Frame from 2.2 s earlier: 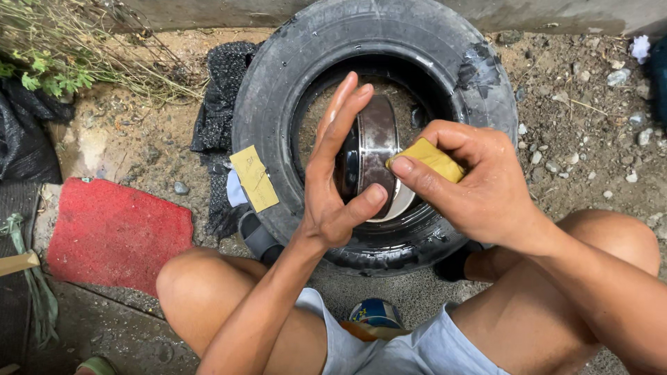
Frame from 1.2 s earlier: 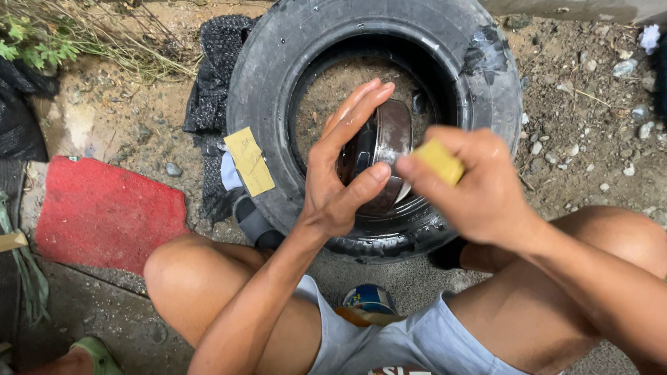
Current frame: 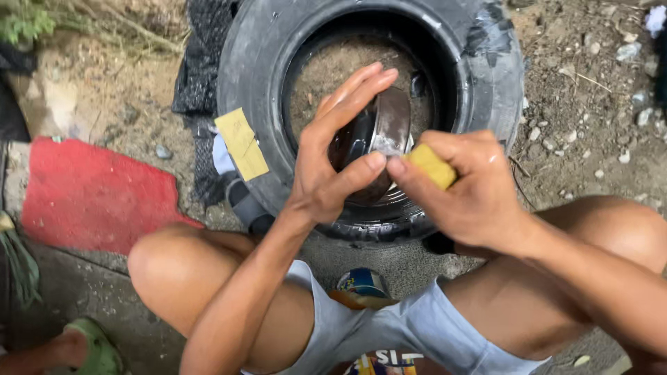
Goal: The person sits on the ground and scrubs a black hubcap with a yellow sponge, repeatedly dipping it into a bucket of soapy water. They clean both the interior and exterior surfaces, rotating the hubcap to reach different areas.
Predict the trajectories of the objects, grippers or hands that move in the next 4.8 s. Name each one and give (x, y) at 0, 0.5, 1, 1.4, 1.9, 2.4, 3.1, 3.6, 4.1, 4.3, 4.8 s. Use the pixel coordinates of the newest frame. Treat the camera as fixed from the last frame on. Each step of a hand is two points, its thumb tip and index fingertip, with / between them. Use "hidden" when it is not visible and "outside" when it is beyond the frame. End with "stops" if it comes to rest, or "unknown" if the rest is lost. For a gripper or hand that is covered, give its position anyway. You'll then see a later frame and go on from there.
black round metal hubcap: (375, 144) (381, 142) (381, 138) (382, 145) (387, 144) (387, 147) (385, 151) (387, 150) (388, 154) stops
folded yellow scrubbing pad: (429, 167) (422, 184) (415, 192) (440, 167) (438, 176) (441, 178) (451, 186) (456, 174) (448, 179) (470, 159) (464, 164)
left hand: (379, 166)/(382, 86) (383, 166)/(388, 85) (382, 169)/(385, 91) (388, 171)/(392, 89) (394, 170)/(399, 83) (391, 171)/(398, 83) (387, 193)/(397, 99) (391, 197)/(403, 100) (394, 201)/(406, 105) (393, 211)/(411, 115) (392, 208)/(408, 114)
right hand: (386, 165)/(425, 186) (400, 170)/(430, 192) (389, 175)/(421, 194) (393, 163)/(431, 187) (401, 170)/(435, 193) (403, 168)/(437, 192) (416, 194)/(427, 206) (432, 182)/(438, 191) (419, 183)/(449, 197) (427, 170)/(442, 184) (416, 179)/(433, 193)

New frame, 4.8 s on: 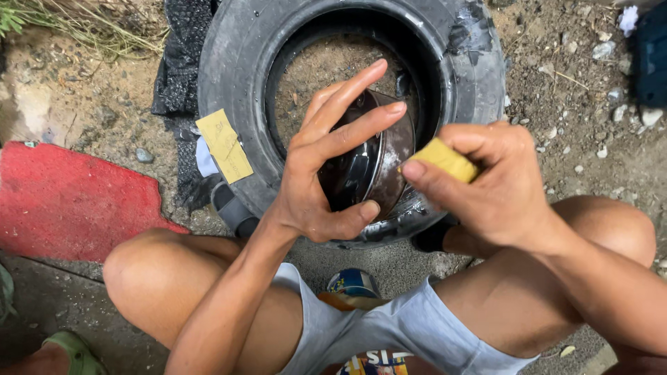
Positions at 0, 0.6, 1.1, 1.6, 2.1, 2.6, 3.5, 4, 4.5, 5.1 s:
black round metal hubcap: (369, 158) (371, 157) (369, 155) (369, 156) (367, 158) (366, 161) (359, 141) (355, 147) stops
folded yellow scrubbing pad: (443, 162) (428, 188) (425, 191) (432, 173) (435, 166) (438, 149) (407, 172) (413, 146) (394, 180) (400, 182)
left hand: (373, 207)/(386, 113) (378, 209)/(395, 117) (376, 204)/(388, 113) (381, 202)/(388, 113) (382, 197)/(389, 107) (378, 205)/(385, 115) (359, 138)/(353, 73) (351, 125)/(342, 70) (354, 134)/(343, 79) (352, 132)/(351, 80)
right hand: (397, 178)/(414, 192) (394, 181)/(427, 202) (389, 186)/(417, 205) (393, 172)/(426, 196) (395, 172)/(422, 193) (404, 163)/(432, 180) (377, 172)/(409, 184) (375, 149)/(412, 173) (360, 181)/(407, 201) (363, 171)/(399, 191)

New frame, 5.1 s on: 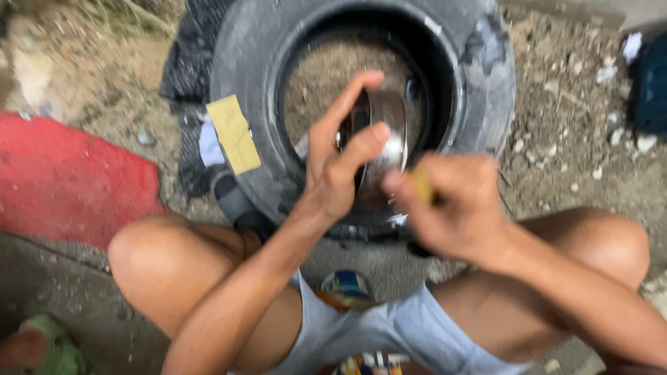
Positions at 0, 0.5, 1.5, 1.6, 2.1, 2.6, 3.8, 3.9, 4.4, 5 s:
black round metal hubcap: (375, 146) (380, 150) (392, 154) (389, 156) (397, 168) (390, 129) (373, 147) (378, 152) (378, 154) (384, 159)
folded yellow scrubbing pad: (421, 184) (438, 164) (451, 129) (443, 128) (432, 158) (408, 174) (416, 116) (393, 129) (390, 129) (429, 108)
left hand: (379, 131)/(379, 80) (388, 138)/(388, 80) (414, 202)/(392, 103) (409, 207)/(390, 102) (417, 219)/(407, 100) (371, 142)/(361, 55) (307, 107)/(385, 77) (316, 108)/(394, 77) (317, 111)/(392, 81) (311, 104)/(406, 95)
right hand: (385, 170)/(418, 193) (398, 163)/(431, 190) (426, 122)/(445, 159) (441, 116)/(443, 150) (428, 150)/(435, 122) (402, 174)/(409, 175) (436, 120)/(438, 115) (425, 137)/(423, 125) (396, 158)/(414, 139) (440, 110)/(441, 92)

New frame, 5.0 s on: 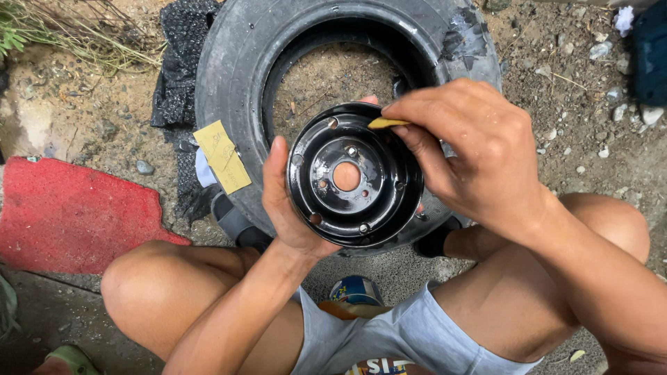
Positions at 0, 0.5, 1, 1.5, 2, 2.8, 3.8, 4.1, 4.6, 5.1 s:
black round metal hubcap: (354, 175) (369, 175) (355, 168) (335, 185) (363, 159) (364, 163) (333, 212) (359, 215) (350, 203) (354, 215)
folded yellow scrubbing pad: (387, 123) (448, 92) (419, 101) (394, 144) (389, 136) (389, 129) (383, 182) (381, 197) (377, 209) (366, 217)
left hand: (274, 130)/(370, 109) (284, 134)/(398, 136) (293, 126)/(381, 136) (321, 161)/(343, 154) (376, 178)/(361, 145) (382, 178)/(369, 140) (331, 192)/(332, 179) (369, 200)/(357, 186) (364, 195)/(365, 179) (370, 191)/(370, 186)
right hand: (399, 124)/(394, 107) (435, 91)/(457, 85) (399, 111)/(401, 87) (376, 158)/(386, 127) (392, 176)/(390, 176) (397, 134)/(400, 125) (361, 177)/(369, 182) (375, 200)/(374, 189) (372, 209)/(373, 206) (366, 210)/(370, 207)

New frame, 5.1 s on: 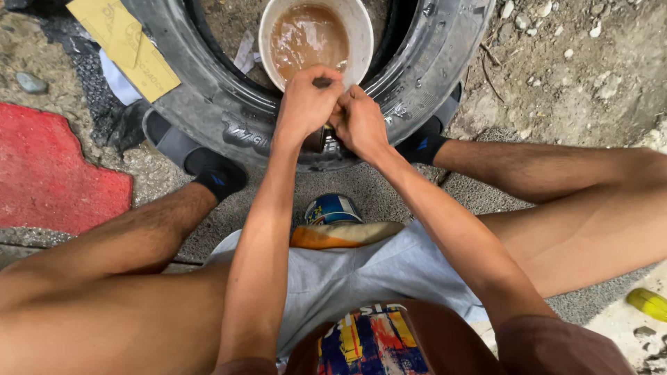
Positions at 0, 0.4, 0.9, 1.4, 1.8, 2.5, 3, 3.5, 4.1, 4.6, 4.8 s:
black round metal hubcap: (319, 120) (314, 116) (315, 115) (318, 117) (330, 109) (337, 105) (333, 109) stops
folded yellow scrubbing pad: (333, 123) (331, 120) (329, 117) (343, 119) (339, 123) hidden hidden (347, 119) (345, 131) (343, 141) (342, 139)
left hand: (336, 85)/(335, 81) (324, 66)/(322, 71) (330, 66)/(328, 74) (343, 74)/(336, 86) (360, 76)/(346, 74) (366, 80)/(350, 75) (361, 77)/(347, 73) (356, 65)/(343, 63) (345, 62)/(336, 71) (348, 64)/(341, 68) (347, 69)/(342, 76)
right hand: (333, 114)/(337, 110) (321, 116)/(335, 118) (329, 113)/(344, 112) (335, 122)/(333, 111) (329, 135)/(330, 119) (344, 135)/(337, 119) (356, 126)/(341, 110) (331, 126)/(337, 117) (333, 95)/(343, 96) (332, 128)/(333, 128) (346, 87)/(346, 92)

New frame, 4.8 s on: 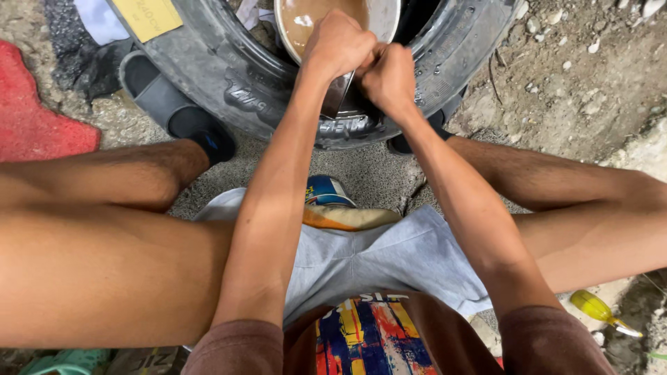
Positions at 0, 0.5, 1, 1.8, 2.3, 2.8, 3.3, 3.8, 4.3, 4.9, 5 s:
folded yellow scrubbing pad: (349, 119) (349, 112) (349, 106) hidden hidden (353, 97) (346, 106) (339, 115) (344, 116) (351, 118) hidden
left hand: (363, 44)/(356, 52) (363, 45)/(360, 58) (359, 33)/(349, 39) (361, 42)/(358, 41) (366, 38)/(354, 45) (368, 41)/(355, 49) (373, 48)/(367, 62) (364, 44)/(370, 42) (364, 45)/(363, 46) stops
right hand: (360, 63)/(360, 68) (362, 63)/(360, 63) (334, 74)/(351, 82) (344, 67)/(362, 72) (343, 80)/(359, 82) (345, 88)/(354, 91) (362, 70)/(360, 79) (326, 97)/(341, 115) (348, 71)/(365, 80) (347, 75)/(366, 87) (346, 77)/(367, 88)

